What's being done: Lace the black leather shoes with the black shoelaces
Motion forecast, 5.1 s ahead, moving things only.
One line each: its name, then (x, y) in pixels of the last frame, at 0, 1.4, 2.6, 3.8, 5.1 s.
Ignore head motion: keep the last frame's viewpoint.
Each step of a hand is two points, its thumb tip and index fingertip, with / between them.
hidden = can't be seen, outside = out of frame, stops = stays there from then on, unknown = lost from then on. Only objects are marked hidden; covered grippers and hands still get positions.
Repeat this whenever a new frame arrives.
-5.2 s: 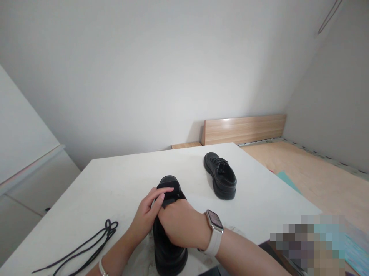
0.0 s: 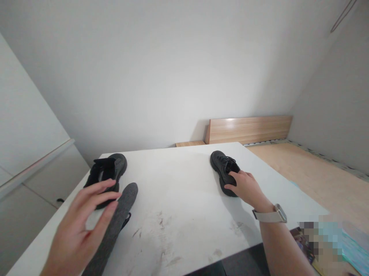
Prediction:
black leather shoe: (225, 173) (178, 215) (178, 217) (179, 213) (182, 219)
black shoelace: (226, 161) (177, 194) (175, 192) (179, 193) (185, 197)
left hand: (113, 202)/(117, 196) (172, 195)/(177, 189) (171, 198)/(173, 195) (172, 197)/(179, 197) (176, 198)/(180, 200)
right hand: (227, 185)/(229, 177) (180, 195)/(177, 193) (176, 189)/(172, 191) (179, 198)/(177, 199) (194, 199)/(190, 204)

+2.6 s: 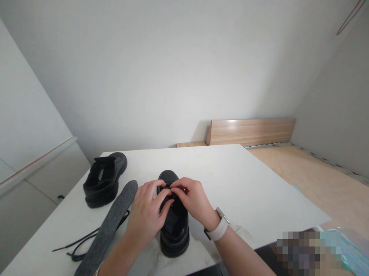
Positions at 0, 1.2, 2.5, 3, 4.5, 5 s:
black shoelace: (171, 190) (174, 192) (179, 195) (178, 196) (176, 198) (174, 197)
left hand: (168, 196)/(170, 194) (169, 196)/(176, 196) (173, 197)/(177, 199) (172, 200)/(177, 203) (165, 197)/(168, 200) (167, 195)/(167, 191)
right hand: (173, 188)/(169, 189) (176, 197)/(174, 198) (190, 198)/(186, 203) (185, 197)/(179, 194) (185, 194)/(183, 196) (182, 193)/(182, 193)

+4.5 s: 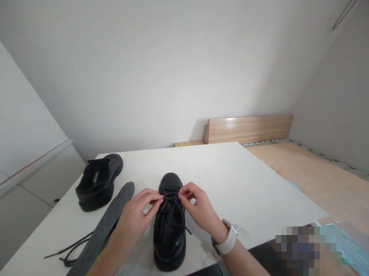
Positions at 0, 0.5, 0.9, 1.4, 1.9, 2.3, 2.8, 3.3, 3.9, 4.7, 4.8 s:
black leather shoe: (170, 222) (170, 222) (170, 221) (171, 221) (170, 222) (170, 222) (171, 222) (171, 221) (173, 221) (178, 222) (178, 222)
left hand: (160, 200)/(164, 202) (162, 198)/(162, 193) (158, 209)/(162, 205) (166, 199)/(163, 196) (162, 195)/(163, 198) (164, 192)/(164, 196) (165, 192)/(166, 184) (165, 191)/(163, 193) (164, 191)/(159, 189) (162, 202)/(160, 201) (164, 203)/(163, 201)
right hand: (181, 196)/(179, 198) (178, 194)/(178, 195) (181, 191)/(180, 193) (173, 196)/(176, 186) (180, 192)/(178, 190) (182, 192)/(180, 193) (182, 186)/(181, 186) (183, 188)/(181, 190) (183, 184)/(183, 189) (185, 199)/(185, 198) (185, 199)/(184, 196)

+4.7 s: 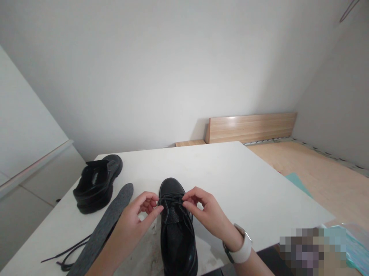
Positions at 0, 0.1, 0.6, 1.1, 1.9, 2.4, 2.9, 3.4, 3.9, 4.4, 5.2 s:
black leather shoe: (177, 227) (177, 227) (177, 229) (178, 229) (172, 232) (169, 234) (165, 236) (172, 234) (175, 232) stops
black shoelace: (172, 202) (173, 202) (172, 200) (176, 201) (165, 205) (170, 209) (162, 210) (169, 203) (169, 207) (174, 201) (177, 216)
left hand: (161, 206)/(158, 204) (163, 207)/(162, 204) (161, 194)/(161, 196) (164, 196)/(168, 192) (156, 191)/(159, 185) (179, 242)/(180, 244) (157, 200)/(160, 200) (160, 203)/(161, 207) (158, 208)/(160, 210) (150, 193)/(150, 190) unknown
right hand: (184, 202)/(184, 201) (184, 203)/(183, 200) (187, 201)/(185, 201) (189, 201)/(188, 204) (171, 213)/(169, 205) (173, 212)/(170, 206) (173, 216)/(165, 211) (190, 204)/(177, 197) (180, 200)/(178, 202) (197, 176)/(199, 176) (168, 199)/(166, 196)

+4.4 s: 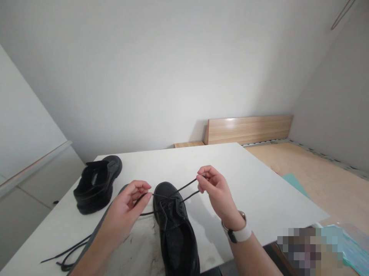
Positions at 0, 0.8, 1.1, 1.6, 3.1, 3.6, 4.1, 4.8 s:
black leather shoe: (176, 229) (177, 231) (176, 233) (175, 238) (175, 237) (175, 235) (176, 235) (167, 233)
black shoelace: (174, 199) (176, 214) (176, 211) (186, 159) hidden (110, 211) (87, 226) (87, 226)
right hand: (196, 175)/(198, 175) (168, 198)/(166, 196) (165, 196)/(167, 197) (197, 129)/(196, 136) (155, 173)/(155, 174) (177, 246)/(173, 209) (173, 222)/(172, 210) (166, 243)/(172, 243)

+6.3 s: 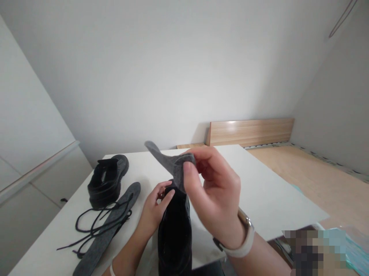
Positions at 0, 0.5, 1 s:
gray insole: (173, 164) (131, 215) (131, 221)
right hand: (182, 168)/(179, 168) (104, 271)/(129, 246) (152, 259)/(145, 253)

